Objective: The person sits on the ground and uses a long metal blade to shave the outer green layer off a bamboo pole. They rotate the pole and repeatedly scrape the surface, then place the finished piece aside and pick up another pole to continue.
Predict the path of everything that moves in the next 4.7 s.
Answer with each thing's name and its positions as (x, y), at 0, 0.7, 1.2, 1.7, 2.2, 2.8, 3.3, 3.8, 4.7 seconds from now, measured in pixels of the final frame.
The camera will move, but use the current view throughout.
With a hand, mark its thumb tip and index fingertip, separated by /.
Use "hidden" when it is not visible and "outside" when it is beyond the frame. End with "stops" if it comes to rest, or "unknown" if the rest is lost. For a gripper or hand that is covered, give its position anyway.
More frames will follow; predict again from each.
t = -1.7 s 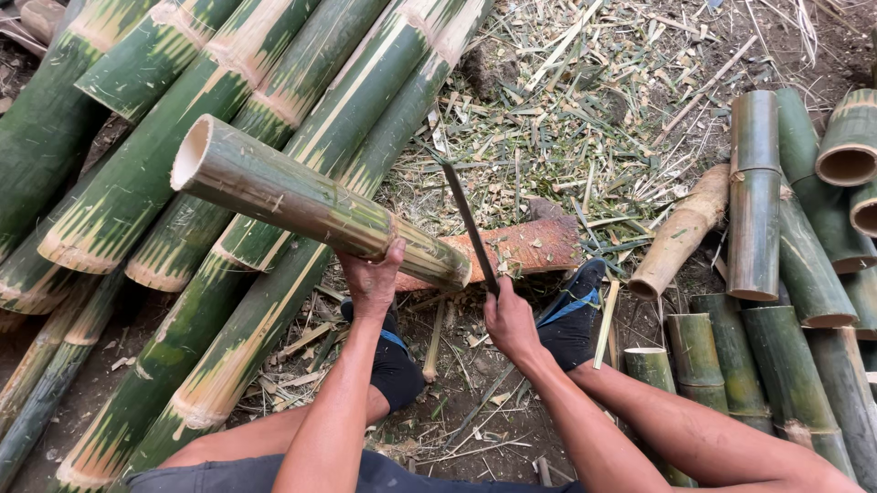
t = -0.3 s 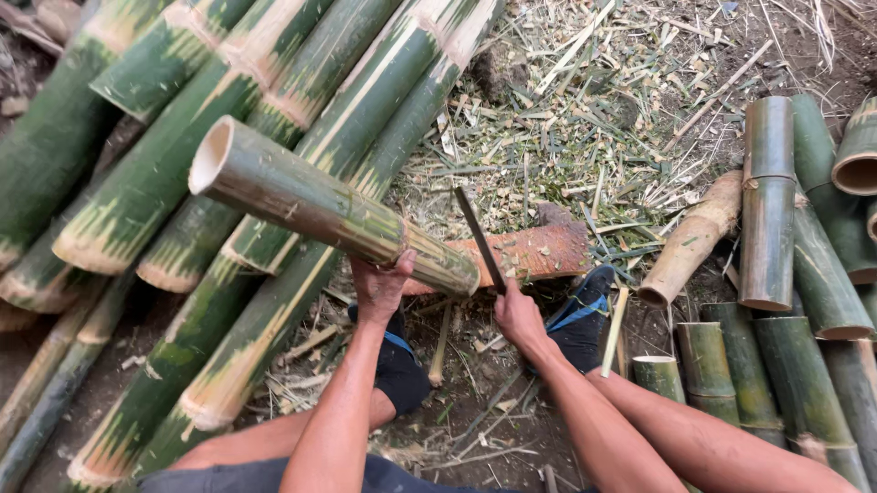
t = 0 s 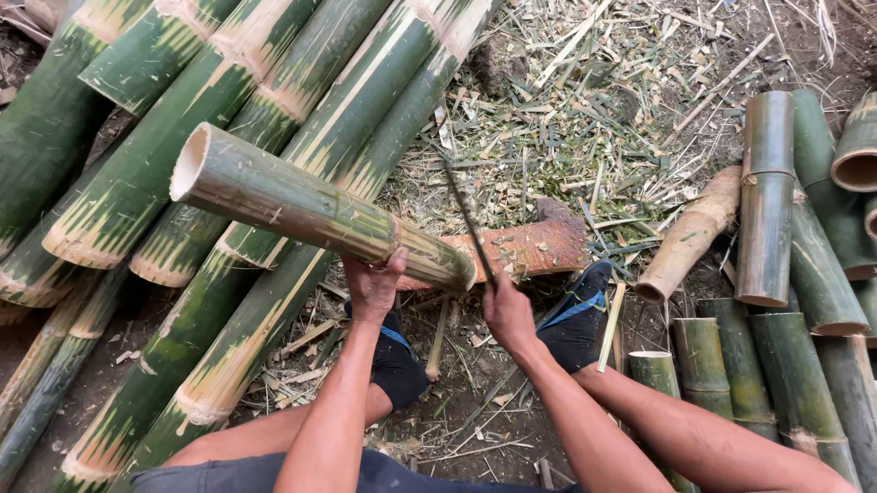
hollow green bamboo tube: (321, 211) (320, 216) (319, 213) (320, 210) (321, 215) (321, 214) (334, 214) (331, 213) (344, 194)
long dark metal machete: (469, 222) (487, 202) (477, 210) (479, 199) (480, 212) (477, 214) (464, 204) (480, 200) (472, 238)
left hand: (406, 255)/(355, 220) (407, 246)/(347, 222) (410, 246)/(353, 219) (408, 249)/(365, 216) (408, 254)/(370, 224) (409, 250)/(372, 223) (421, 254)/(377, 225) (416, 259)/(386, 222) (427, 245)/(363, 213)

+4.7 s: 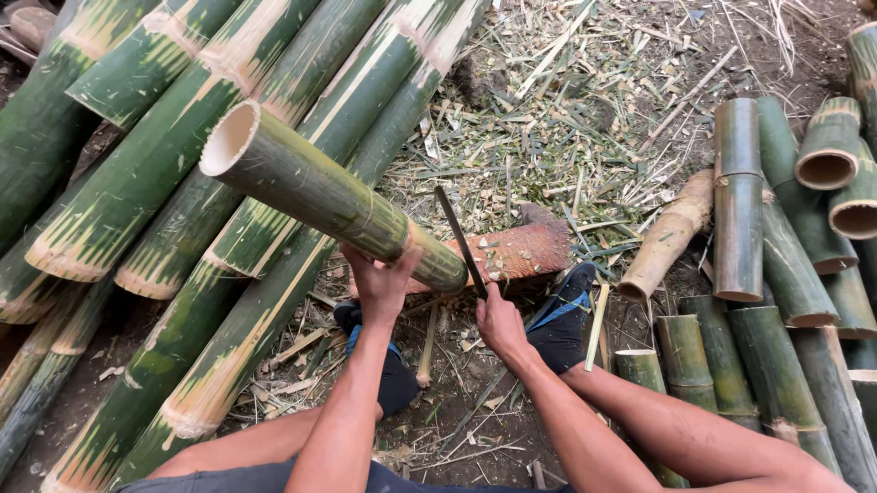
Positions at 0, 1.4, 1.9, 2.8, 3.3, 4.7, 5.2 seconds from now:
hollow green bamboo tube: (332, 201) (324, 215) (317, 220) (316, 222) (328, 219) (317, 220) (310, 223)
long dark metal machete: (460, 242) (455, 209) (471, 210) (469, 222) (448, 212) (471, 210) (471, 219)
left hand: (415, 250)/(351, 221) (411, 243)/(335, 225) (401, 251)/(341, 228) (400, 259)/(351, 227) (410, 259)/(370, 228) (398, 257)/(343, 226) (391, 257)/(346, 229)
right hand: (480, 298)/(490, 291) (476, 276)/(485, 273) (491, 281)/(498, 280) (489, 287)/(498, 284) (478, 282)/(484, 277) (486, 284)/(492, 279) (487, 291)/(494, 288)

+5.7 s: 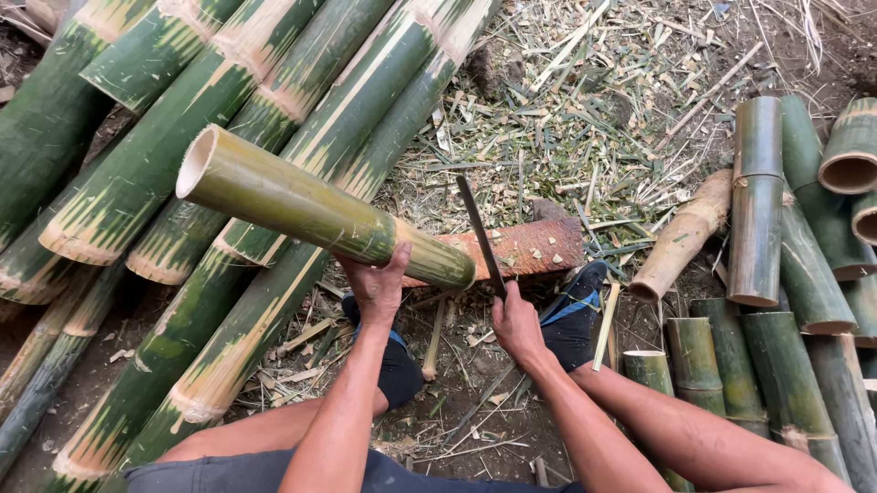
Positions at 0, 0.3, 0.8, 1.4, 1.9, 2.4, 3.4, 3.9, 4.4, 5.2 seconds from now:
long dark metal machete: (481, 236) (478, 218) (470, 225) (465, 231) (486, 232) (479, 237) (487, 206) (483, 204) (479, 205) (498, 204)
left hand: (408, 249)/(334, 221) (407, 245)/(336, 225) (408, 244)/(336, 224) (411, 249)/(346, 218) (410, 257)/(360, 219) (407, 256)/(364, 222) (404, 240)/(335, 214) (401, 247)/(348, 217) (403, 251)/(363, 220) (405, 247)/(346, 223)
right hand: (496, 296)/(506, 292) (492, 283)/(499, 276) (491, 290)/(498, 288) (488, 291)/(493, 288) (498, 286)/(505, 278) (494, 289)/(500, 277) (496, 282)/(505, 275) (499, 284)/(505, 285) (500, 278)/(508, 276) (498, 278)/(509, 276)

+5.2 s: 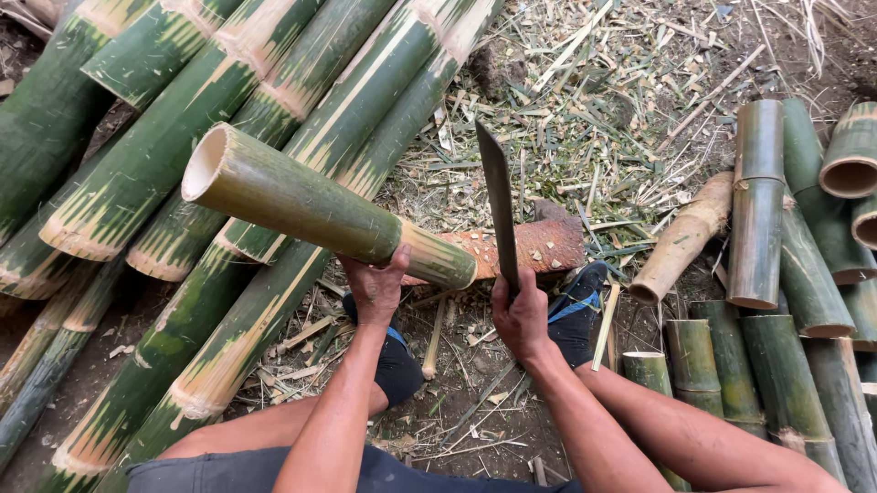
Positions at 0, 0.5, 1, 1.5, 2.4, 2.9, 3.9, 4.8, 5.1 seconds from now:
long dark metal machete: (500, 205) (480, 207) (482, 205) (482, 208) (477, 211) (473, 214) (472, 223) (483, 246) (481, 201)
left hand: (408, 248)/(348, 224) (405, 251)/(339, 231) (408, 253)/(348, 229) (409, 256)/(359, 230) (407, 252)/(349, 227) (407, 252)/(346, 228) (407, 256)/(369, 227) (415, 253)/(338, 232) (411, 248)/(352, 227)
right hand: (500, 280)/(510, 278) (494, 280)/(499, 276) (497, 279)/(504, 275) (498, 279)/(504, 278) (493, 279)/(499, 279) (489, 279)/(496, 277) (492, 288)/(498, 281) (494, 300)/(503, 297) (496, 283)/(507, 281)

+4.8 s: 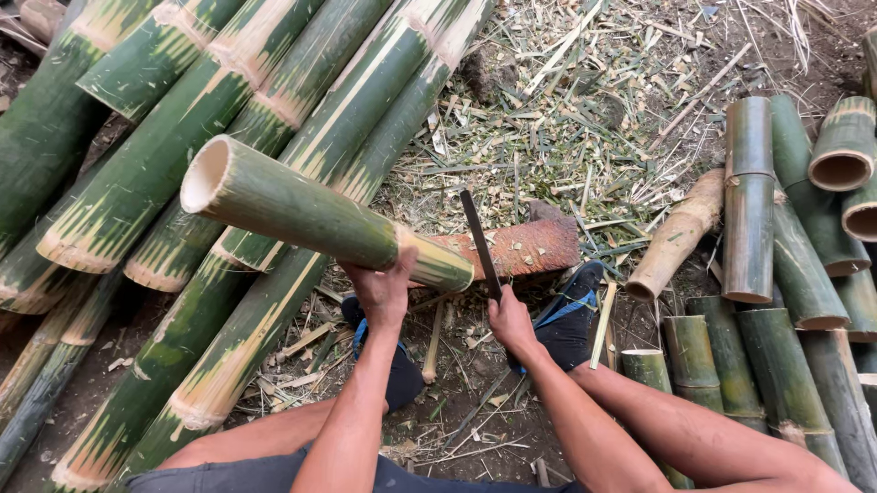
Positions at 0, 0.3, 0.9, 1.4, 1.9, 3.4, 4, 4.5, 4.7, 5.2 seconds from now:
hollow green bamboo tube: (325, 222) (320, 225) (319, 228) (322, 226) (324, 226) (399, 284) (431, 202) (339, 198) (322, 201) (318, 214)
long dark metal machete: (481, 245) (478, 200) (484, 196) (485, 192) (476, 202) (473, 273) (501, 255) (487, 231) (483, 200) (482, 204)
left hand: (413, 252)/(336, 234) (408, 247)/(349, 229) (409, 248)/(336, 237) (409, 259)/(374, 237) (406, 263)/(386, 237) (418, 303)/(392, 243) (480, 252)/(432, 188) (417, 225)/(336, 210) (394, 221)/(319, 207) (384, 237)/(325, 218)
right hand: (493, 299)/(502, 296) (495, 282)/(505, 279) (496, 280)/(501, 280) (498, 278)/(507, 276) (495, 278)/(501, 278) (486, 314)/(493, 306) (510, 311)/(519, 308) (501, 297)/(510, 290) (498, 282)/(508, 277) (498, 281)/(506, 275)

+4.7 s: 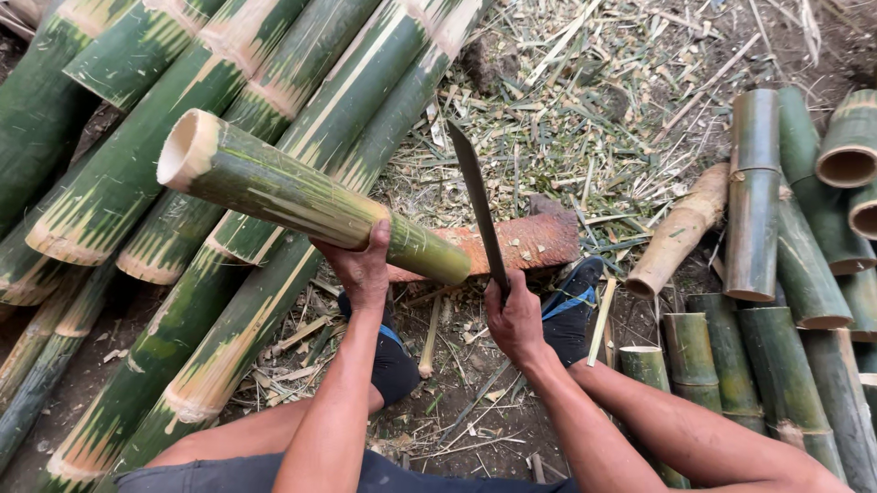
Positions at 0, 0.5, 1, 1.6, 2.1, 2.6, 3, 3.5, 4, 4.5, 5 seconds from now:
hollow green bamboo tube: (312, 204) (309, 216) (312, 221) (318, 220) (317, 218) (322, 217) (324, 216) (319, 217) (317, 225) (319, 223) (320, 218)
long dark metal machete: (478, 203) (477, 206) (473, 210) (477, 244) (476, 238) (467, 230) (464, 235) (476, 217) (463, 218) (469, 218) (475, 245)
left hand: (385, 224)/(310, 209) (376, 240)/(317, 220) (375, 245)/(328, 223) (393, 247)/(359, 218) (392, 244)/(325, 219) (400, 254)/(365, 218) (398, 254)/(364, 223) (398, 252)/(352, 222) (395, 259)/(368, 230) (394, 260)/(370, 234) (392, 258)/(337, 223)

